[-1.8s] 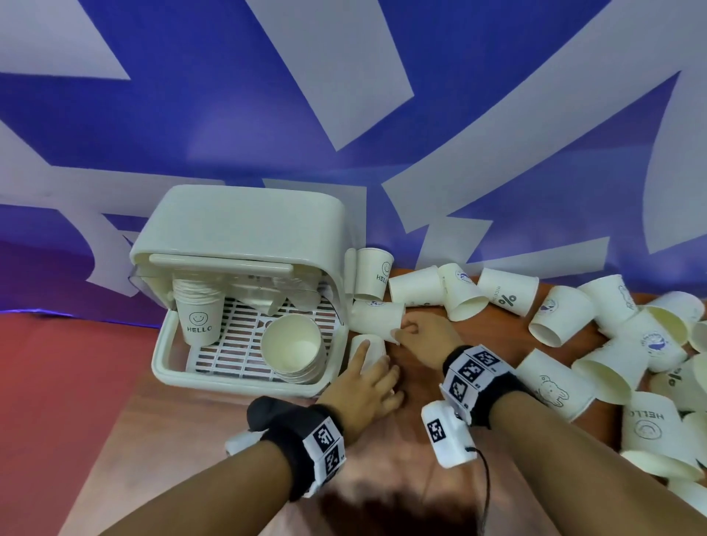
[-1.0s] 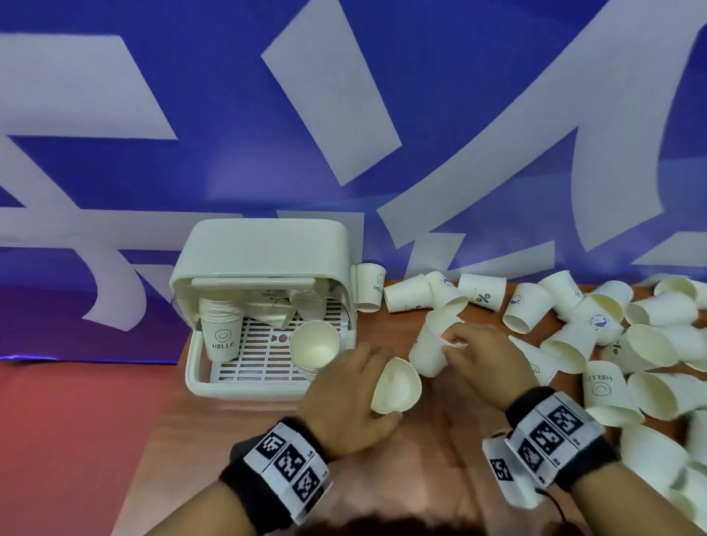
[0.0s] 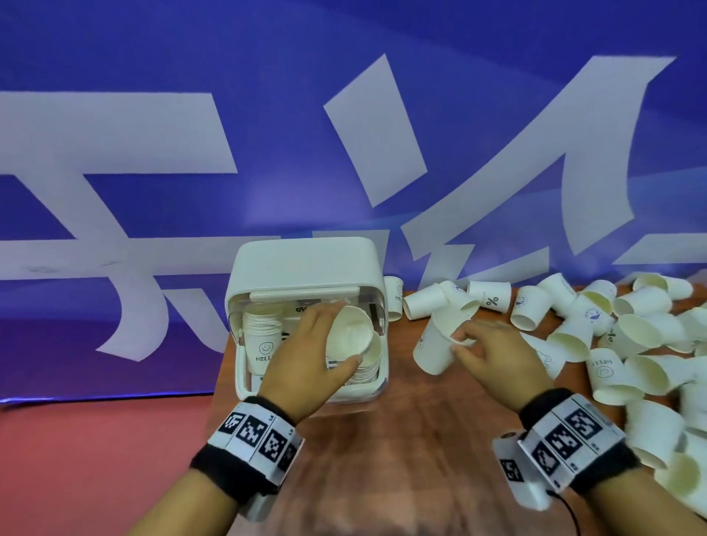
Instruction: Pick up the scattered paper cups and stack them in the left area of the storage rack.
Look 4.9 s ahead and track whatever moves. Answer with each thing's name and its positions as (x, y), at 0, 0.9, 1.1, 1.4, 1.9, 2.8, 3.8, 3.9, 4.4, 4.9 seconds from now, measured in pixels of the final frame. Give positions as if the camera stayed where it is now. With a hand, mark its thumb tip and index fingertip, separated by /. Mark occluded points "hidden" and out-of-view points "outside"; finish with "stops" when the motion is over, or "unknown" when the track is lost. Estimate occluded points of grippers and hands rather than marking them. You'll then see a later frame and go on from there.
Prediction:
white paper cup: (348, 335) (363, 345) (364, 347) (359, 343) hidden hidden hidden hidden hidden hidden
white paper cup with small print: (440, 340) (443, 342) (440, 340) (404, 319) (363, 328) (360, 343) hidden hidden hidden hidden
stack of white paper cups: (367, 360) (367, 360) (367, 360) (367, 360) (367, 360) (367, 360) (357, 331) (358, 329) (360, 329) (362, 322)
left hand: (365, 355)/(348, 299) (377, 362)/(359, 311) (378, 370)/(361, 311) (366, 364)/(340, 300) (351, 371)/(321, 301) (337, 363)/(327, 329) (338, 354)/(342, 316) (341, 354)/(342, 316) (343, 355)/(348, 316) (348, 351)/(347, 311)
right hand: (454, 346)/(453, 346) (456, 351)/(458, 349) (454, 348)/(454, 344) (419, 335)/(420, 331) (377, 346)/(377, 346) (393, 353)/(387, 333) (351, 356)/(374, 313) (351, 358)/(372, 314) (345, 369)/(376, 310) (341, 361)/(376, 303)

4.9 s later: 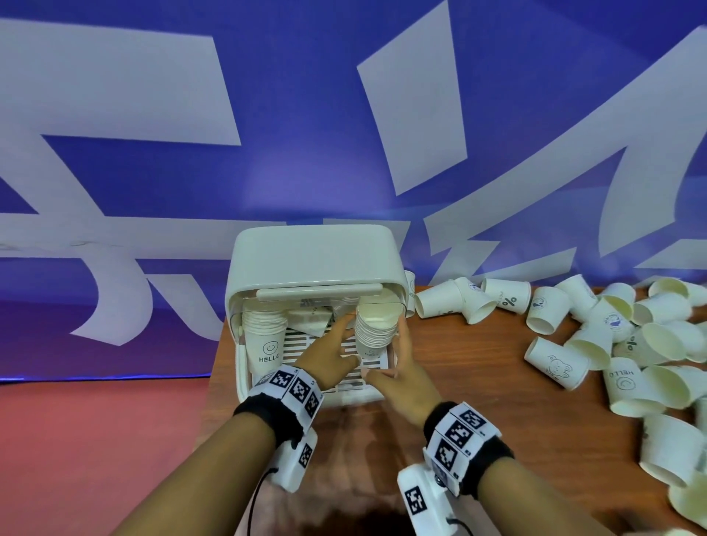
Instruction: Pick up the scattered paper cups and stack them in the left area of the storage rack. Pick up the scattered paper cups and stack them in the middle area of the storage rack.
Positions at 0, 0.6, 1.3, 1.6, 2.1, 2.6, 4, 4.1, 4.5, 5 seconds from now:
white paper cup with black print: (439, 298) (439, 298) (439, 298) (439, 298) (459, 300) (485, 336) (309, 375) (323, 354) (332, 344) (317, 354)
paper cup with blue logo: (473, 301) (473, 301) (473, 301) (473, 301) (485, 298) (510, 321) (353, 365) (351, 364) (356, 366) (359, 369)
left hand: (361, 358)/(360, 312) (372, 380)/(377, 350) (471, 319)/(467, 293) (467, 314)/(462, 287) (468, 313)/(460, 285) (499, 352)/(474, 306) (315, 399)/(294, 352) (315, 400)/(294, 351) (337, 373)/(313, 320) (307, 371)/(306, 364)
right hand: (356, 373)/(396, 307) (419, 383)/(432, 333) (493, 328)/(493, 299) (489, 323)/(484, 299) (494, 321)/(486, 299) (520, 320)/(516, 309) (373, 383)/(355, 355) (371, 380)/(353, 353) (376, 377)/(358, 352) (378, 378)/(361, 354)

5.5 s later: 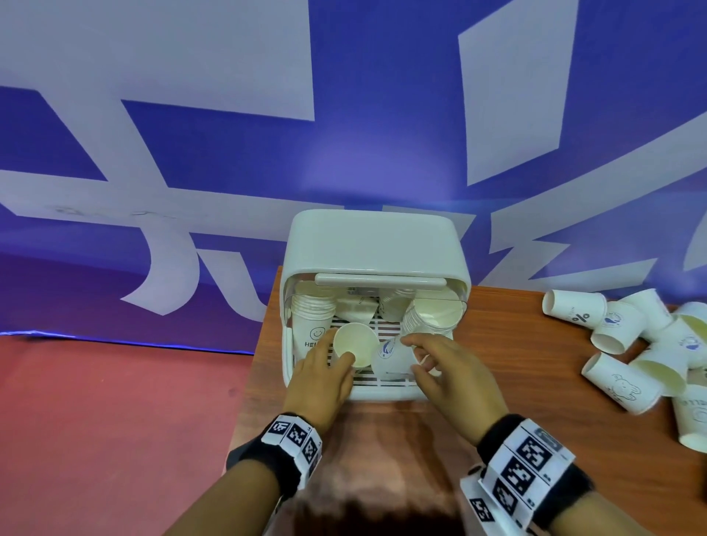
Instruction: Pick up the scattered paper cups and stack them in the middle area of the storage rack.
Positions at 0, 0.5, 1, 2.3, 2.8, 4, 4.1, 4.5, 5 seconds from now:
paper cup with blue logo: (395, 359) (367, 329) (356, 346) (368, 347) (368, 347) hidden hidden hidden hidden
paper cup with percent sign: (574, 308) (574, 308) (574, 308) (582, 307) (574, 322) (363, 339) (360, 336) (359, 340) (358, 352)
paper cup with animal drawing: hidden hidden hidden (606, 381) (607, 380) (458, 373) (446, 369) (427, 351) (416, 344)
left hand: (349, 377)/(346, 367) (349, 371)/(342, 349) (353, 376)/(335, 324) (578, 327)/(589, 290) (585, 336)/(595, 314) (386, 361)/(352, 299) (385, 354)/(350, 296) (377, 365)/(350, 311) (371, 384)/(353, 324)
right hand: (414, 371)/(398, 343) (385, 363)/(363, 335) (384, 364)/(366, 347) (646, 378)/(653, 366) (642, 386)/(640, 363) (476, 397)/(465, 345) (463, 391)/(449, 342) (443, 373)/(430, 335) (436, 363)/(418, 341)

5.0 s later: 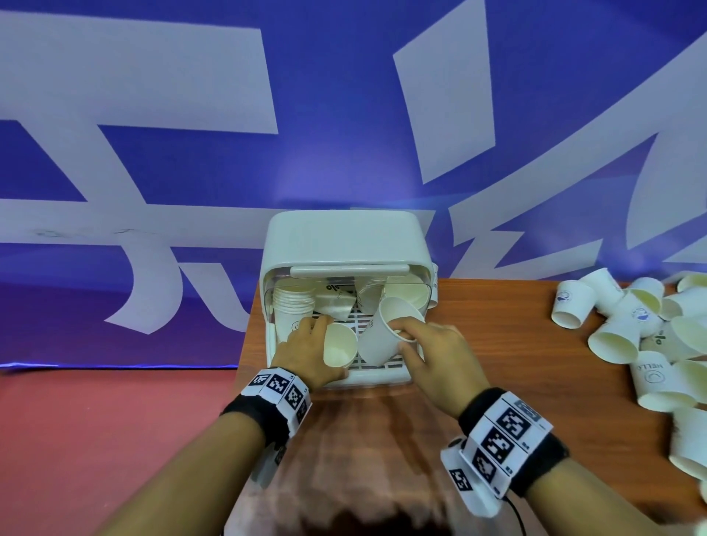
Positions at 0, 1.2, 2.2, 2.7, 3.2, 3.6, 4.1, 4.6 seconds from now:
paper cup with percent sign: (337, 345) (324, 351) hidden hidden hidden hidden hidden hidden
paper cup with animal drawing: (389, 332) (340, 332) (337, 346) (337, 346) (337, 346) (337, 346) (337, 346) hidden
white paper cup: hidden hidden hidden outside outside (705, 500) (599, 427) (369, 372)
paper cup with percent sign: hidden hidden outside outside outside outside (638, 434) (469, 375)
left hand: (350, 373)/(331, 320) (339, 368)/(319, 287) (562, 423)/(555, 382) outside outside outside (622, 458)/(590, 372) (388, 394)/(362, 326)
right hand: (404, 343)/(387, 326) (348, 350)/(333, 337) (616, 440)/(600, 417) outside outside outside (703, 501)/(706, 400) (476, 414)/(493, 338)

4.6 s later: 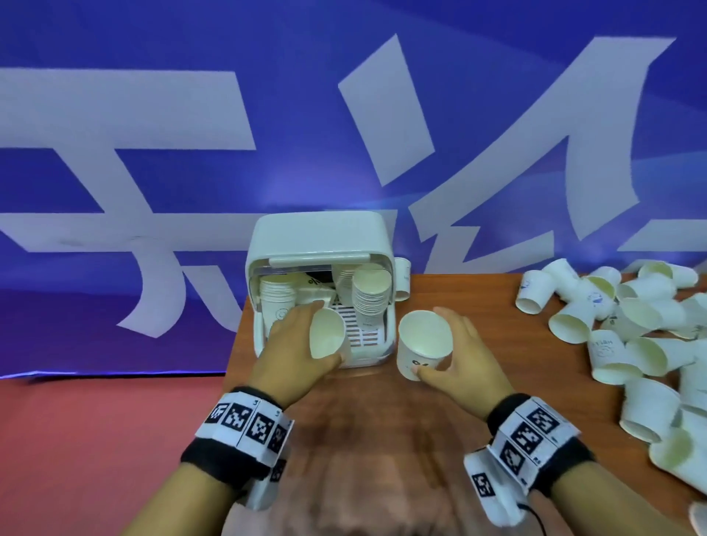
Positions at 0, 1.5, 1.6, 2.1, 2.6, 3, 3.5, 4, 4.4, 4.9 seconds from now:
white paper cup: (327, 335) (308, 325) (307, 326) (292, 324) hidden hidden hidden hidden hidden hidden
paper cup with percent sign: (422, 345) (352, 309) (346, 308) (310, 304) (308, 325) stops
left hand: (342, 352)/(322, 299) (322, 347)/(310, 300) (322, 349)/(309, 299) (306, 345)/(281, 283) (303, 351)/(278, 288) (335, 338)/(316, 288) (458, 386)/(454, 345) outside outside outside
right hand: (417, 368)/(431, 306) (341, 327)/(352, 275) (337, 325)/(347, 274) (302, 323)/(309, 271) (307, 344)/(315, 297) (374, 349)/(376, 309) (531, 418)/(523, 373) outside outside outside

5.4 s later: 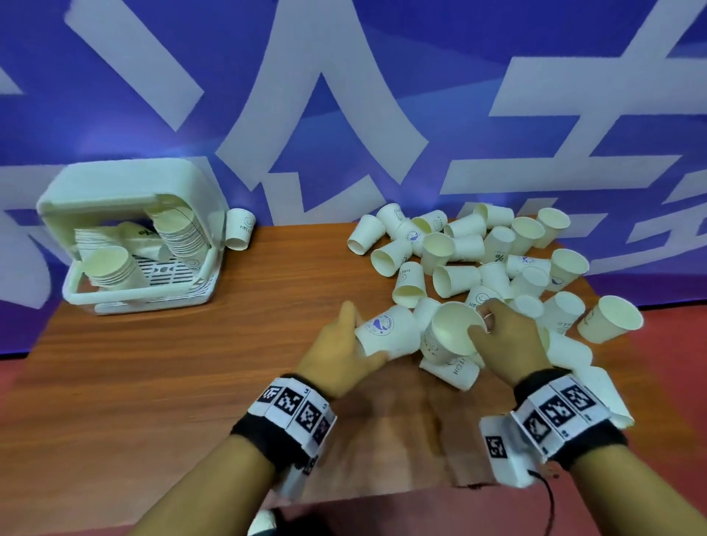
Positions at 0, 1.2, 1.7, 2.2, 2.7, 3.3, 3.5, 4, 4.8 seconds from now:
paper cup with blue logo: (388, 333) (30, 246) (33, 224) (71, 246) (30, 242) (30, 242) (30, 242) hidden hidden
paper cup with HELLO smiley: (451, 334) (149, 263) (144, 240) (135, 236) (101, 237) (76, 238) (95, 240) (94, 260) (94, 260)
left hand: (389, 353)/(363, 329) (62, 277)/(35, 240) (64, 254)/(42, 243) (103, 269)/(94, 257) (73, 275)/(54, 222) (92, 274)/(76, 231) (102, 276)/(90, 238) (93, 279)/(87, 245) (232, 231)/(233, 202)
right hand: (474, 327)/(477, 323) (158, 243)/(154, 247) (158, 222)/(157, 231) (150, 221)/(148, 228) (119, 225)/(116, 232) (96, 222)/(92, 229) (113, 227)/(115, 234) (109, 258)/(114, 258) (274, 230)/(281, 224)

